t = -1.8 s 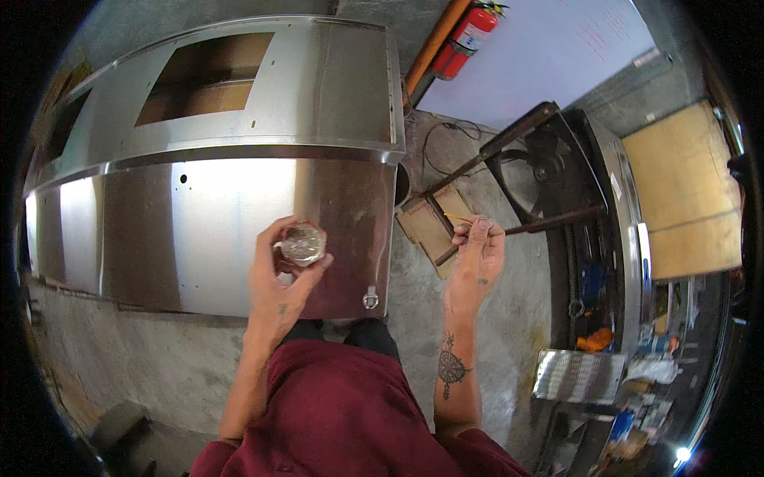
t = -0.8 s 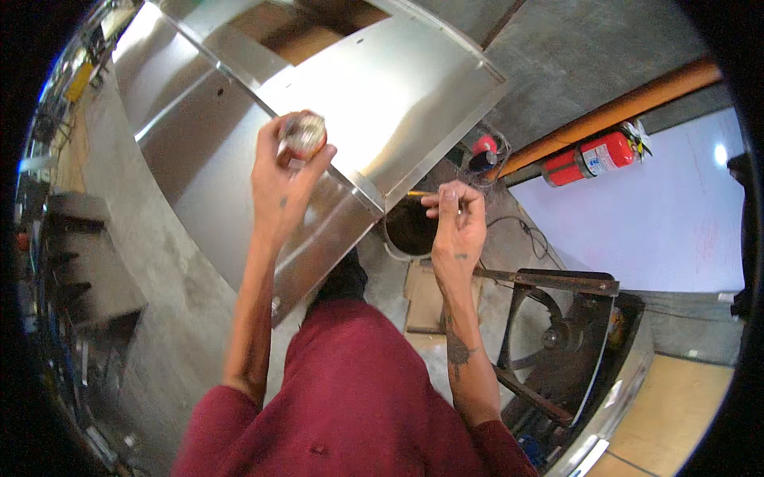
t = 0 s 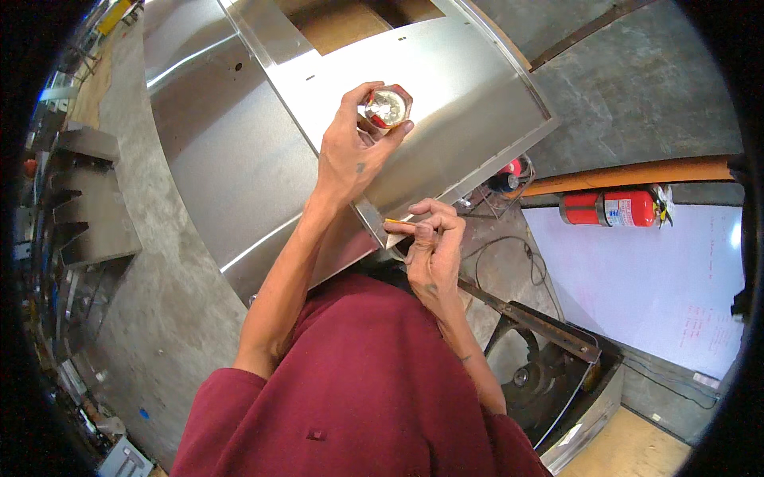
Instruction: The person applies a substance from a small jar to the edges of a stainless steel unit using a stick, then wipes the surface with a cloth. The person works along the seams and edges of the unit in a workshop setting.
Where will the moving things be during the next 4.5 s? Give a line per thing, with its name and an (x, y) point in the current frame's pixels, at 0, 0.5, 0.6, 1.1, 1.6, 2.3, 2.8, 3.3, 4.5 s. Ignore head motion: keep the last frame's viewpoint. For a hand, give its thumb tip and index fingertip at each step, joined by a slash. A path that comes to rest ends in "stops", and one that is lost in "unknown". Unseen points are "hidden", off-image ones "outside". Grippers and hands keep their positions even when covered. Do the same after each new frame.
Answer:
small clear jar with red label: (384, 110) (385, 110) (386, 109) (384, 108) (385, 109) (387, 109) (386, 109) (387, 108) (398, 118)
thin yellow applicator stick: (400, 222) (399, 215) (404, 215) (404, 216) (406, 228) (405, 231) (405, 231) (405, 230) (414, 110)
left hand: (408, 128)/(378, 87) (409, 130)/(378, 89) (410, 130)/(379, 89) (408, 129)/(377, 89) (409, 128)/(378, 88) (411, 129)/(380, 86) (410, 129)/(380, 85) (407, 128)/(378, 87) (412, 142)/(392, 96)
right hand: (420, 226)/(424, 218) (420, 221)/(424, 215) (423, 218)/(426, 212) (426, 221)/(429, 216) (425, 226)/(427, 224) (420, 228)/(422, 224) (417, 229)/(421, 223) (419, 229)/(422, 226) (430, 115)/(436, 110)

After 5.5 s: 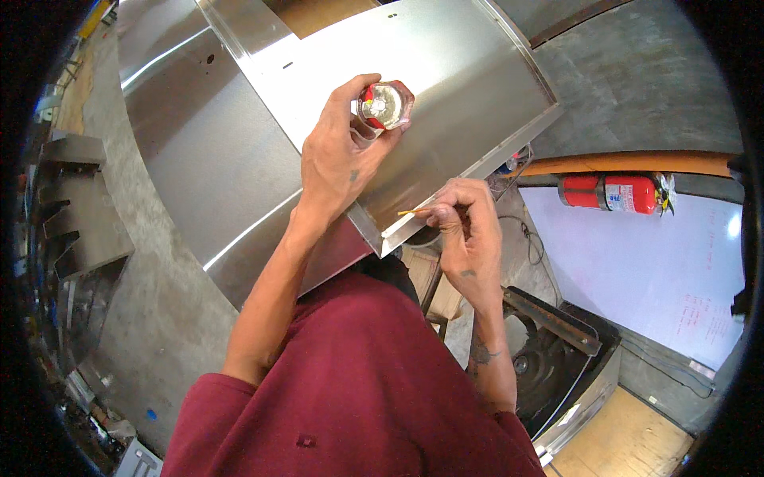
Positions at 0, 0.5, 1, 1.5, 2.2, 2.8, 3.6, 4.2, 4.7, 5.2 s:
thin yellow applicator stick: (414, 211) (399, 223) (400, 227) (399, 226) (400, 225) (414, 211) (423, 207) (424, 205) (445, 141) (416, 115)
right hand: (436, 203)/(441, 201) (414, 216)/(422, 208) (418, 220)/(418, 213) (414, 222)/(416, 214) (416, 220)/(417, 213) (430, 204)/(434, 199) (440, 199)/(442, 196) (441, 198)/(442, 193) (468, 144)/(471, 140) (436, 124)/(442, 117)

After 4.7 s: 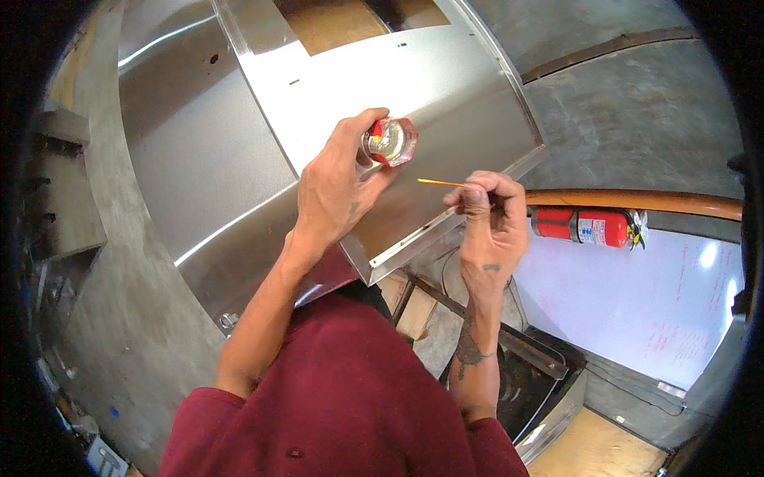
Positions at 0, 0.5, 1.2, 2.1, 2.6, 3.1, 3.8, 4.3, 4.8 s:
thin yellow applicator stick: (443, 182) (418, 154) (410, 137) (435, 221) (434, 222) (434, 222) (456, 206) stops
right hand: (464, 188)/(467, 184) (436, 165)/(443, 159) (432, 148)/(439, 139) (453, 214)/(455, 207) (453, 214)/(455, 209) (452, 216)/(454, 209) (474, 201)/(477, 196) stops

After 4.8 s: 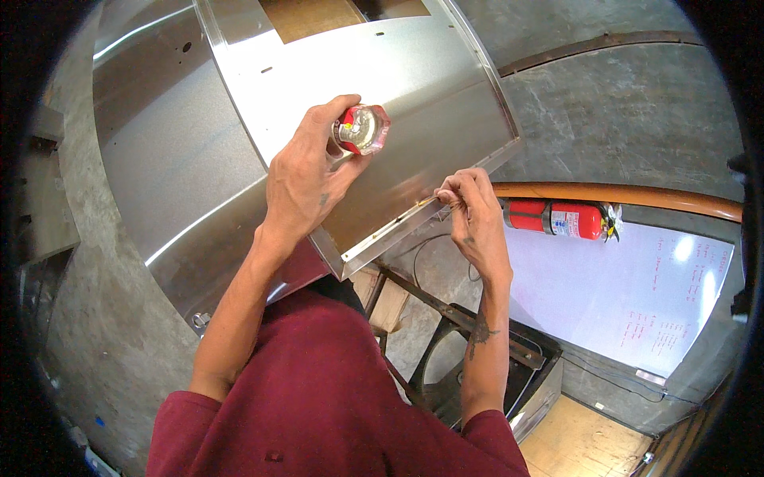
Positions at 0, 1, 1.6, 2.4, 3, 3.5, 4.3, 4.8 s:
thin yellow applicator stick: (429, 199) (428, 198) (405, 135) (454, 161) (429, 198) (427, 198) (429, 199) (412, 148)
right hand: (448, 196)/(450, 189) (447, 194)/(450, 189) (429, 143)/(436, 139) (474, 163)/(475, 162) (450, 193)/(452, 188) (450, 195)/(450, 189) (446, 195)/(449, 188) (439, 155)/(446, 153)

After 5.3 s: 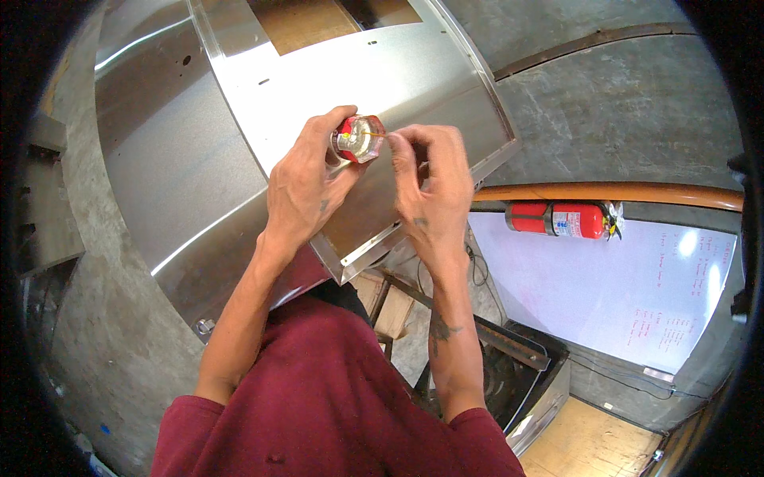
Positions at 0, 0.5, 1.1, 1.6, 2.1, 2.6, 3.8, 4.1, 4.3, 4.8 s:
thin yellow applicator stick: (378, 136) (466, 169) (447, 189) (446, 188) (448, 189) (465, 175) stops
right hand: (398, 142)/(407, 138) (485, 167)/(485, 166) (465, 183)/(468, 177) (466, 183)/(468, 179) (464, 184)/(467, 179) (484, 168)/(483, 171) stops

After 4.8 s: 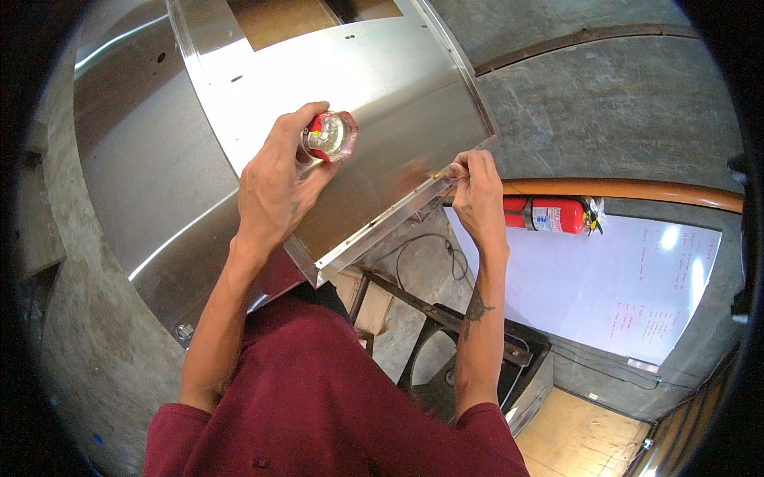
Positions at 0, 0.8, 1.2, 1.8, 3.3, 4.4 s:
thin yellow applicator stick: (442, 174) (440, 175) (442, 175) (381, 135) (460, 160) (458, 164)
right hand: (459, 166)/(461, 164) (458, 169)/(459, 164) (463, 168)/(464, 164) (407, 143)/(411, 136) (474, 154)/(476, 153) (472, 157)/(474, 155)

